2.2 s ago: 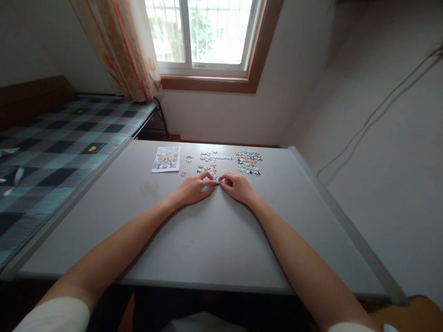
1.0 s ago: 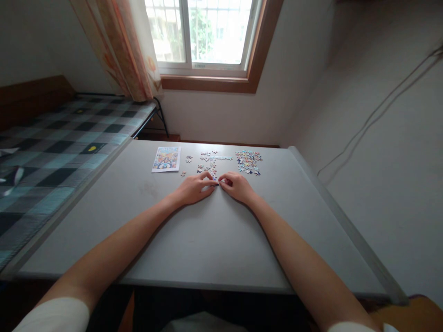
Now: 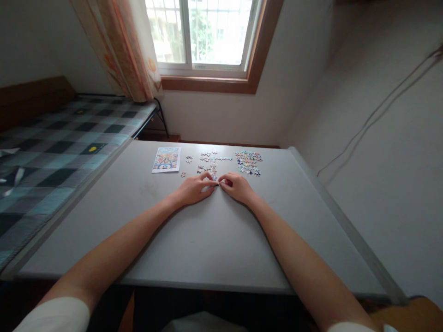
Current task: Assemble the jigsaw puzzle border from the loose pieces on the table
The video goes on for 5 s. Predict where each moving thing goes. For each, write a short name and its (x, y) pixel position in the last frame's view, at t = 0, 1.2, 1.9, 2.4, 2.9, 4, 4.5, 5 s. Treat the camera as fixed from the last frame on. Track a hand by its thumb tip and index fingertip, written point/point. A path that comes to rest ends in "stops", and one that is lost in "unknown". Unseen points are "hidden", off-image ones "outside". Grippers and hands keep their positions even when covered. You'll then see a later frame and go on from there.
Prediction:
left hand: (213, 189)/(219, 185) (213, 189)/(219, 185) (212, 188)/(220, 179) (213, 189)/(218, 186) (213, 189)/(218, 185) (190, 161)/(186, 150) (192, 157)/(184, 155) (190, 157)/(191, 155)

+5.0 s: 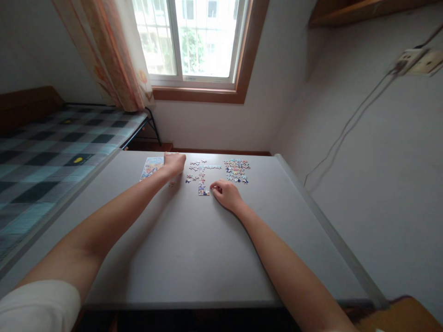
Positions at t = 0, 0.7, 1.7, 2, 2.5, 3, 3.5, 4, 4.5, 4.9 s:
small dark jigsaw puzzle piece: hidden hidden (182, 160) (180, 162) (194, 166) (206, 186) (216, 182) stops
left hand: (180, 166)/(181, 164) (189, 168)/(186, 165) (178, 164)/(180, 166) (176, 165)/(176, 167) (193, 166)/(195, 167) (203, 194)/(206, 196) (204, 197)/(208, 192) (205, 200)/(209, 197) stops
right hand: (215, 189)/(210, 190) (215, 189)/(210, 189) (215, 189)/(210, 189) (215, 189)/(210, 190) (217, 183)/(212, 182) (207, 186)/(204, 187) (215, 182)/(213, 181) (218, 180)/(218, 179) (217, 178)/(217, 178) (217, 179)/(214, 178)

